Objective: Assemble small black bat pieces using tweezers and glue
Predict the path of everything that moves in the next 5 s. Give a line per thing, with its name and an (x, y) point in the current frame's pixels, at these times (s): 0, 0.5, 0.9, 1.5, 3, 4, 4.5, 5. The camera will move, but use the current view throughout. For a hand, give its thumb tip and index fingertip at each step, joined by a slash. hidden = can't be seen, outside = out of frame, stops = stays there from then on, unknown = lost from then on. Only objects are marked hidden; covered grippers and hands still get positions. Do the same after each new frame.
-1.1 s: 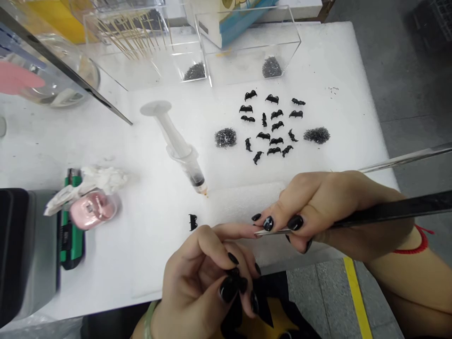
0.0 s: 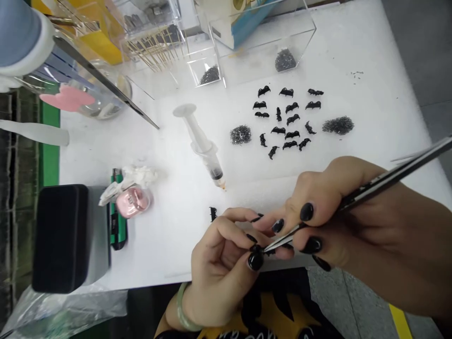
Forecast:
metal tweezers with yellow end: (364, 193) (362, 207) (364, 211) (380, 178) (339, 186) (362, 168) (369, 239) (368, 245)
small black bat piece: (263, 250) (260, 248) (260, 248) (258, 267) (238, 266) (259, 271) (260, 250) (261, 249)
left hand: (255, 251)/(249, 251) (254, 249)/(248, 249) (253, 248)/(249, 249) (255, 261)/(254, 258) (237, 263)/(227, 261) (254, 281)/(253, 275) (258, 255)/(244, 247) (261, 253)/(244, 246)
right hand: (290, 237)/(315, 232) (291, 239)/(311, 246) (286, 244)/(306, 241) (305, 204)/(329, 199) (281, 223)/(281, 227) (302, 197)/(324, 192) (303, 254)/(327, 251) (297, 257)/(324, 258)

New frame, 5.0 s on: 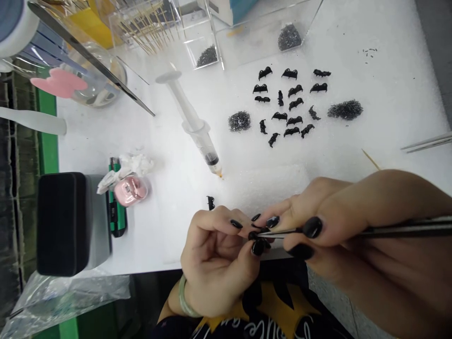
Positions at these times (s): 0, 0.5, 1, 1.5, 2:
metal tweezers with yellow end: (374, 231) (380, 232) (372, 225) (368, 203) (368, 194)
right hand: (295, 245)/(324, 244) (293, 242)/(315, 250) (294, 234)/(315, 236) (293, 228)/(315, 221) (289, 224)/(304, 221)

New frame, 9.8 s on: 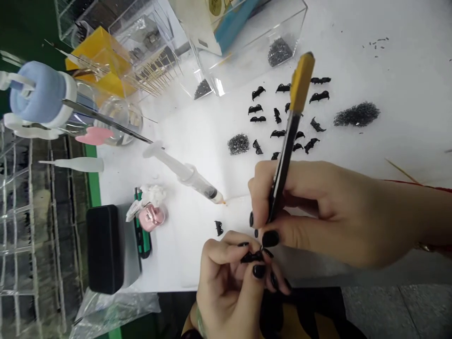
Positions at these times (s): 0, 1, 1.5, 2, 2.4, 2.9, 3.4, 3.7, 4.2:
metal tweezers with yellow end: (286, 151) (284, 148) (278, 154) (277, 153) (277, 153) (275, 154) (272, 156) (265, 157) hidden
small black bat piece: (252, 257) (254, 257) (258, 261) (259, 262) (260, 263) (260, 263) (262, 263) (261, 261) hidden
left hand: (253, 261)/(245, 255) (256, 261)/(251, 254) (262, 261)/(253, 259) (262, 261)/(254, 258) (264, 262)/(254, 261) (263, 261)/(255, 259) (264, 261)/(256, 262) (263, 260)/(255, 262) (249, 259)/(245, 231)
right hand: (267, 232)/(269, 226) (266, 237)/(268, 226) (265, 228)/(268, 223) (266, 228)/(268, 227) (266, 227)/(267, 226) (266, 228)/(268, 228) (266, 227)/(272, 229) (260, 222)/(263, 223) (310, 177)/(301, 212)

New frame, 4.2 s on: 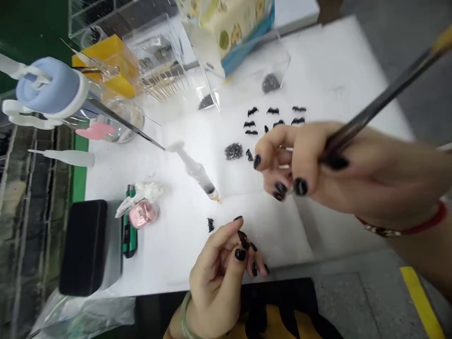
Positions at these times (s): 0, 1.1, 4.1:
metal tweezers with yellow end: (374, 108) (324, 108) (309, 209)
small black bat piece: (210, 224) (210, 224) (238, 238)
left hand: (236, 249)/(235, 222) (199, 248)/(203, 234) (247, 250)/(238, 243)
right hand: (285, 175)/(277, 197) (304, 113)/(314, 102) (261, 235)/(258, 233)

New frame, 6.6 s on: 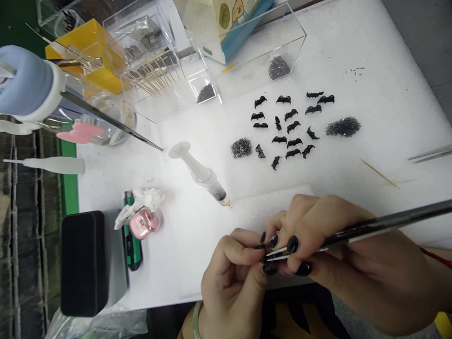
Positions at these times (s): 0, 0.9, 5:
metal tweezers with yellow end: (364, 230) (350, 179) (349, 200)
left hand: (265, 260)/(259, 261) (269, 260)/(269, 259) (267, 265)/(263, 246)
right hand: (294, 257)/(298, 261) (287, 235)/(295, 235) (286, 245)/(300, 256)

